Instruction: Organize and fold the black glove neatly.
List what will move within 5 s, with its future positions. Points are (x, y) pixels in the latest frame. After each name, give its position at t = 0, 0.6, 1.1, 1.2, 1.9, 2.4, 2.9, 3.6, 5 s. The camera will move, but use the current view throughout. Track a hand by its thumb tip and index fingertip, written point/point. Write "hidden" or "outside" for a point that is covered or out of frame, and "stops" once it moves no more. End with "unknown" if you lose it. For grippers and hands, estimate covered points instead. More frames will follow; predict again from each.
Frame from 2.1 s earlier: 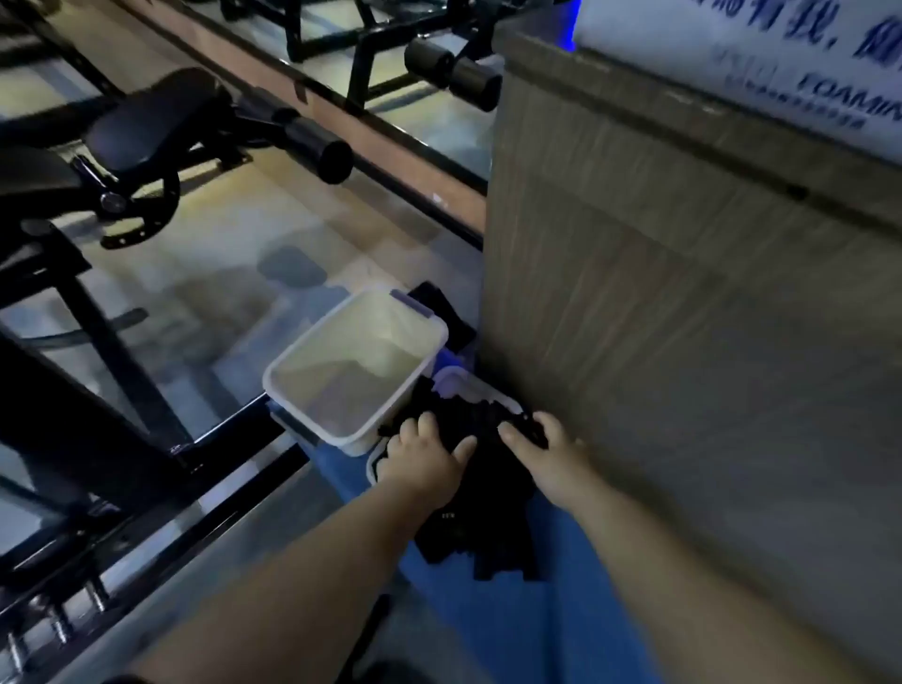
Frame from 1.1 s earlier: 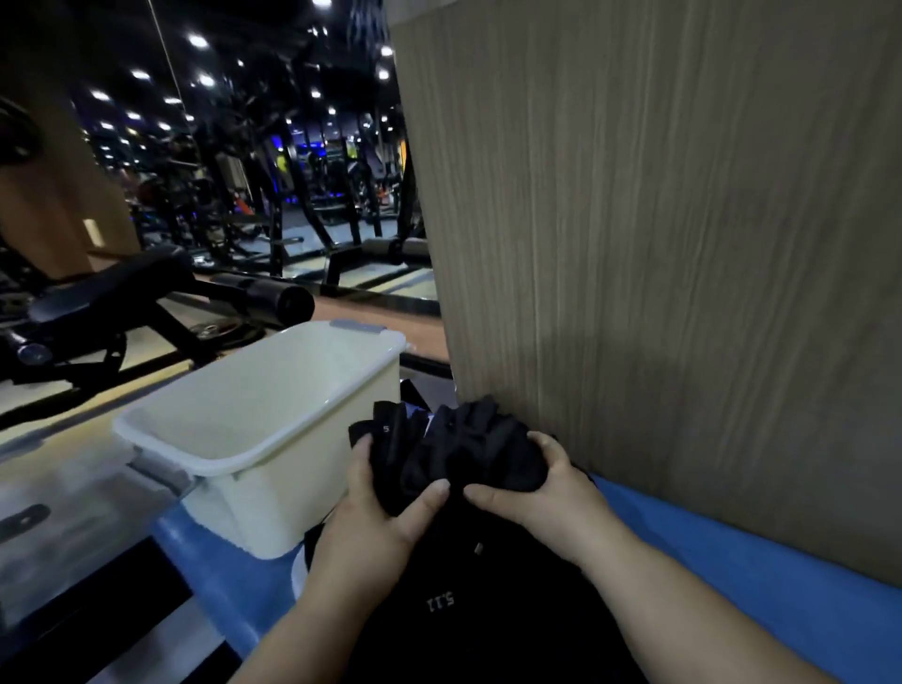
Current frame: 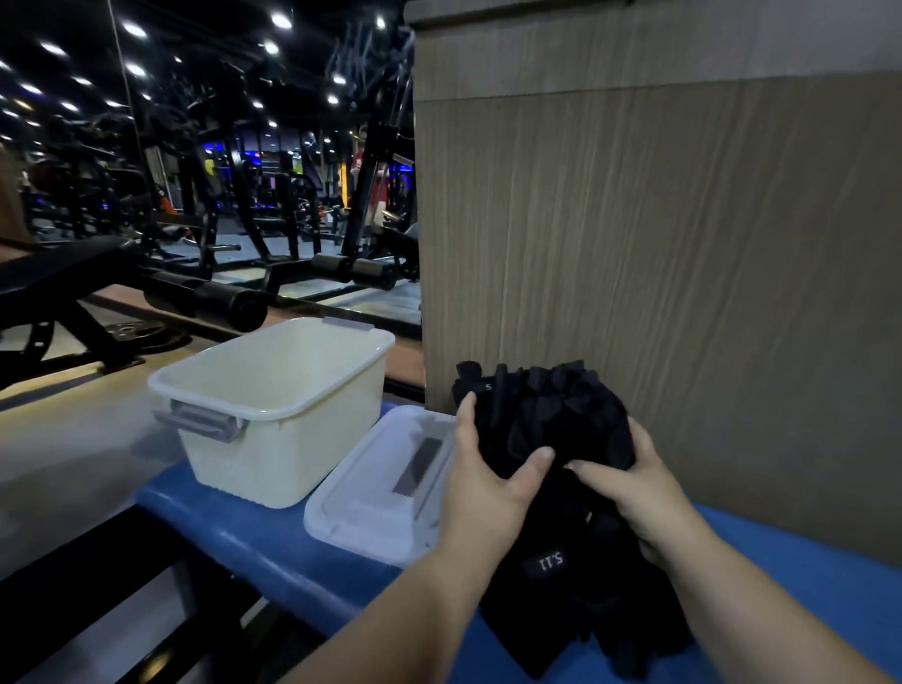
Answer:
pile of black gloves: (564, 508) (548, 535) (596, 548) (604, 551) (567, 549) (537, 526) (549, 532) stops
black fingerless glove: hidden hidden hidden hidden hidden hidden (582, 450) (636, 462) outside
left hand: (550, 453)/(474, 390) (536, 481)/(476, 418) (576, 482)/(517, 414) (604, 501)/(559, 433) (572, 472)/(513, 418) (523, 462)/(484, 426) (533, 475)/(519, 427) (575, 499)/(542, 444) outside
right hand: (563, 470)/(591, 409) (563, 487)/(578, 450) (625, 468)/(631, 480) (642, 468)/(646, 485) (573, 484)/(606, 469) (555, 471)/(594, 457) (575, 446)/(585, 480) (677, 449)/(668, 442) outside

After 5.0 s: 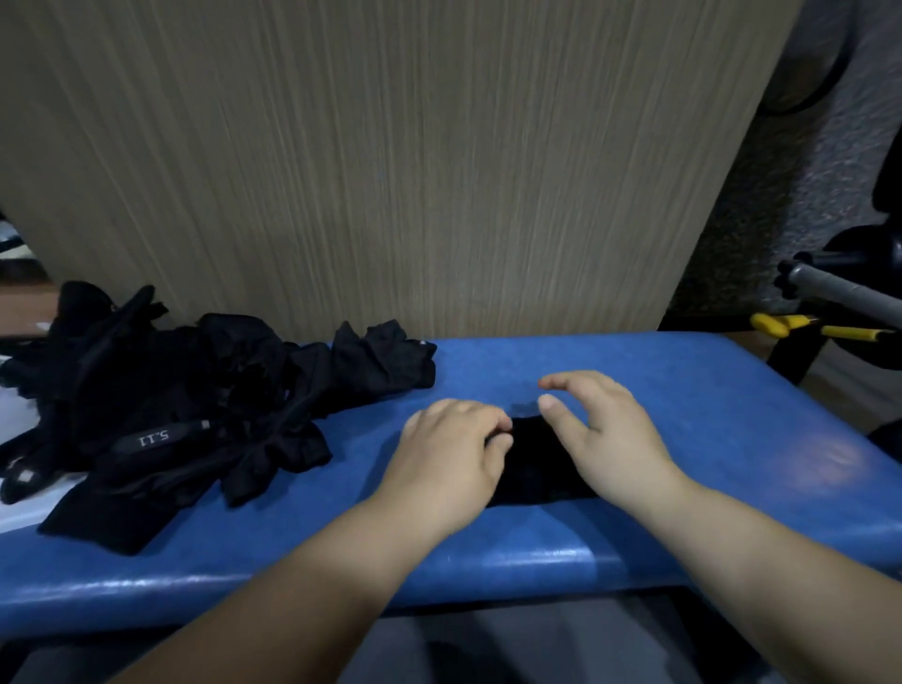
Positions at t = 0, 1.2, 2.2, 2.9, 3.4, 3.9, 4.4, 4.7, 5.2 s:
black fingerless glove: (533, 461) (485, 461) (475, 446) (474, 420) (475, 437) (468, 484) (444, 482) stops
left hand: (505, 425)/(511, 417) (452, 437)/(435, 395) (464, 417)/(465, 396) (453, 426)/(442, 429) (425, 462)/(443, 454) (424, 458)/(442, 482) (424, 465)/(442, 443) (418, 456)/(414, 412) (375, 419)/(326, 368)
right hand: (541, 398)/(538, 378) (518, 444)/(513, 396) (460, 502)/(476, 447) (493, 447)/(494, 444) (519, 472)/(513, 467) (471, 455)/(466, 422) (457, 489)/(454, 418) (430, 414)/(426, 377) (403, 375)/(392, 366)

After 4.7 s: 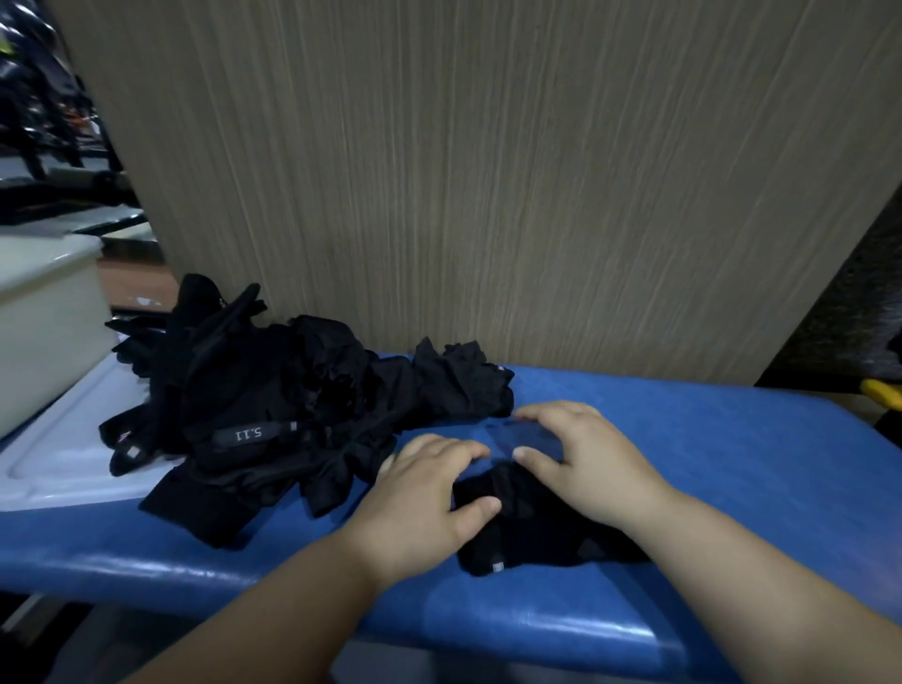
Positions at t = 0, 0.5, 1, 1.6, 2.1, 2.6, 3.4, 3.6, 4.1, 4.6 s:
black fingerless glove: (448, 385) (449, 383) (486, 390) (542, 393) (567, 422) (573, 429) (539, 470) (540, 461) (534, 480) (529, 489)
left hand: (498, 492)/(494, 442) (458, 445)/(410, 384) (466, 436)/(428, 380) (481, 376)/(483, 374) (509, 388)/(506, 378) (497, 399)/(493, 372) (471, 456)/(473, 438) (470, 435)/(467, 423) (476, 457)/(471, 440) (489, 477)/(477, 445)
right hand: (511, 447)/(508, 406) (483, 400)/(471, 389) (540, 366)/(527, 367) (591, 340)/(581, 357) (581, 397)/(592, 381) (589, 389)/(588, 385) (558, 441)/(558, 404) (567, 432)/(564, 398) (551, 459)/(557, 409) (557, 535)/(554, 501)

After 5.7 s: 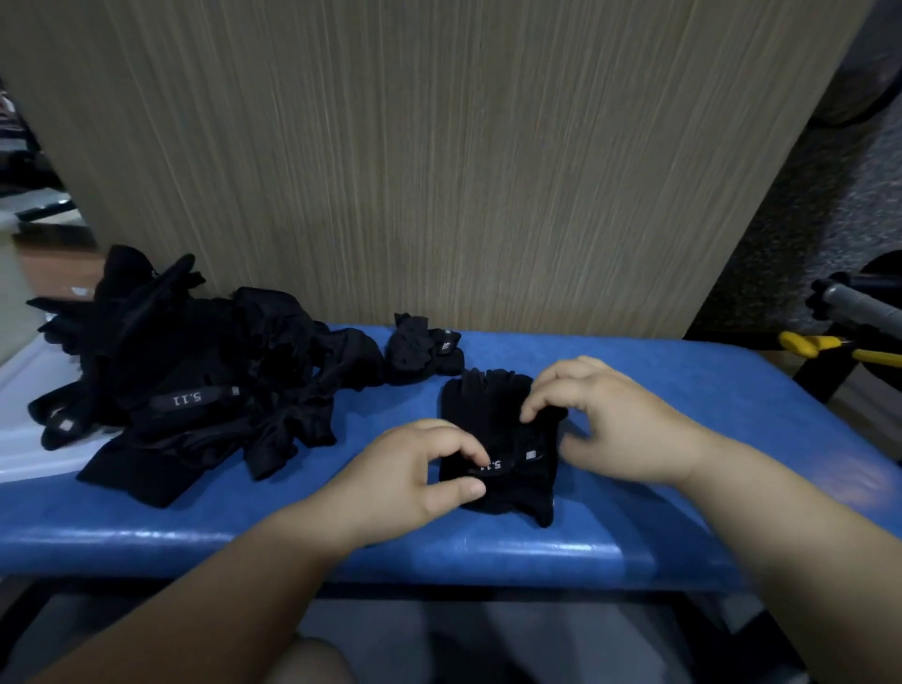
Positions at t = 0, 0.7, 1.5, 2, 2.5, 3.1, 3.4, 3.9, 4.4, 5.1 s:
black fingerless glove: (505, 472) (518, 481) (505, 464) (513, 438) (523, 439) (514, 448) (514, 452) (514, 453) (510, 460) (564, 428)
black fingerless glove: (500, 427) (518, 439) (503, 438) (508, 424) (523, 429) (515, 440) (514, 446) (514, 447) (510, 453) (564, 423)
left hand: (488, 489)/(493, 462) (481, 491)/(505, 440) (490, 486)/(482, 479) (514, 474)/(502, 440) (488, 414)/(481, 378) (477, 433)/(506, 412) (494, 449)/(499, 396) (503, 439)/(507, 385) (500, 460)/(493, 401) (533, 419)/(531, 368)
right hand: (566, 440)/(523, 423) (568, 461)/(557, 447) (541, 567)/(520, 462) (548, 452)/(535, 444) (539, 407)/(537, 406) (527, 419)/(528, 384) (522, 426)/(507, 410) (524, 436)/(506, 392) (515, 449)/(512, 405) (570, 422)/(577, 387)

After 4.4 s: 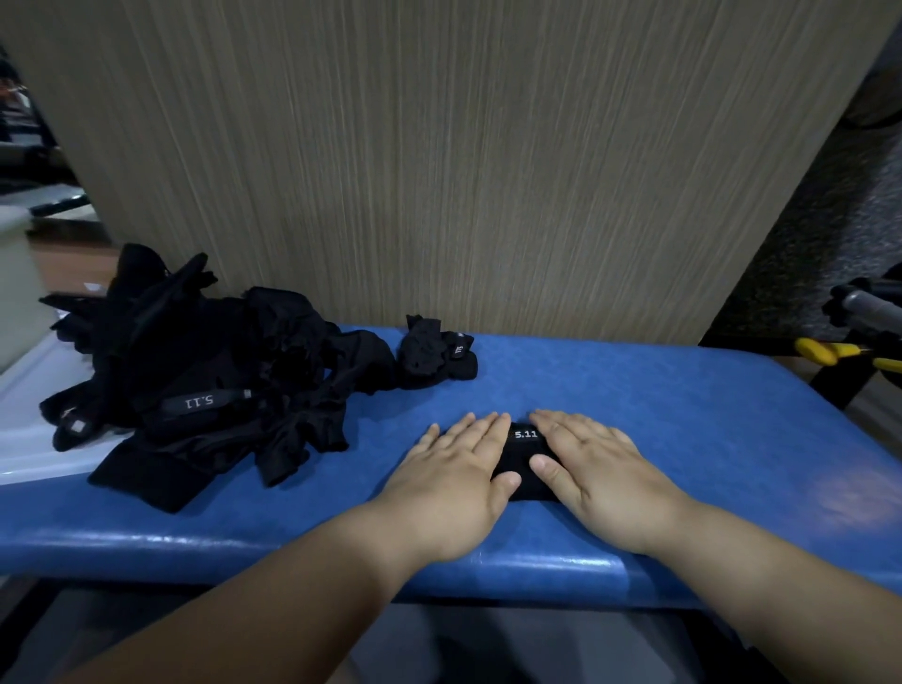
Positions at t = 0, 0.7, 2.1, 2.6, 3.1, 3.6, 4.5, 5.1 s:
black fingerless glove: (524, 465) (577, 435) (640, 352) (643, 348) stops
black fingerless glove: (524, 458) (578, 429) (641, 349) stops
black fingerless glove: (434, 353) (434, 353) (434, 353) (434, 353) (434, 353) (440, 359) (467, 379) (496, 450)
left hand: (514, 465)/(507, 404) (547, 423)/(546, 371) (622, 365)/(618, 327) (627, 372)/(609, 322) (486, 388)/(471, 338) (437, 405)/(435, 362) (467, 355)/(475, 364) (450, 414)/(451, 399)
right hand: (529, 455)/(526, 408) (585, 427)/(592, 391) (646, 358)/(662, 317) (649, 351)/(668, 309) (531, 363)/(519, 356) (458, 377)/(464, 364) (533, 342)/(476, 381) (555, 455)/(558, 465)

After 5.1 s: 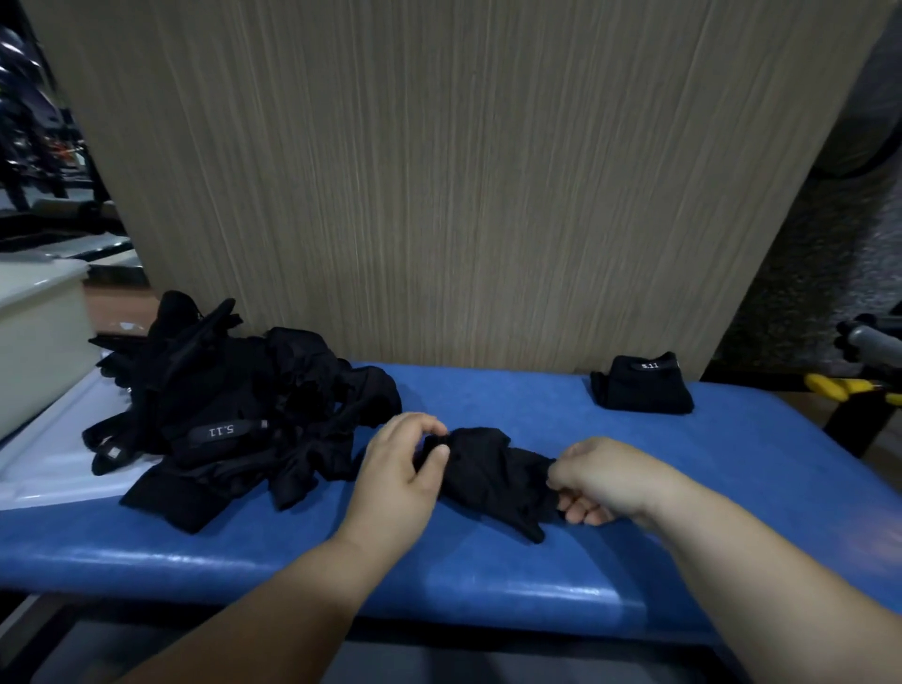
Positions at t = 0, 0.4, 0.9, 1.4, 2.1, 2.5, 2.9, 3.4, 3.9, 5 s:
black fingerless glove: (493, 479) (508, 494) (495, 486) (493, 498) (503, 483) (502, 493) (491, 499) (491, 490) (475, 502) (458, 502)
black fingerless glove: (366, 396) (366, 396) (366, 396) (366, 396) (366, 396) (366, 396) (366, 396) (366, 396) (366, 396) (402, 412)
left hand: (449, 444)/(451, 430) (482, 488)/(453, 408) (435, 438)/(452, 437) (428, 440)/(451, 451) (467, 459)/(454, 443) (468, 459)/(468, 436) (470, 490)/(473, 442) (472, 501)/(464, 441) (458, 512)/(450, 450) (341, 443)/(335, 424)
right hand: (550, 486)/(553, 495) (502, 477)/(523, 452) (518, 459)/(537, 451) (532, 474)/(550, 476) (541, 432)/(550, 444) (539, 443)/(550, 421) (493, 521)/(496, 443) (498, 536)/(502, 430) (496, 536)/(488, 449) (402, 398)/(419, 397)

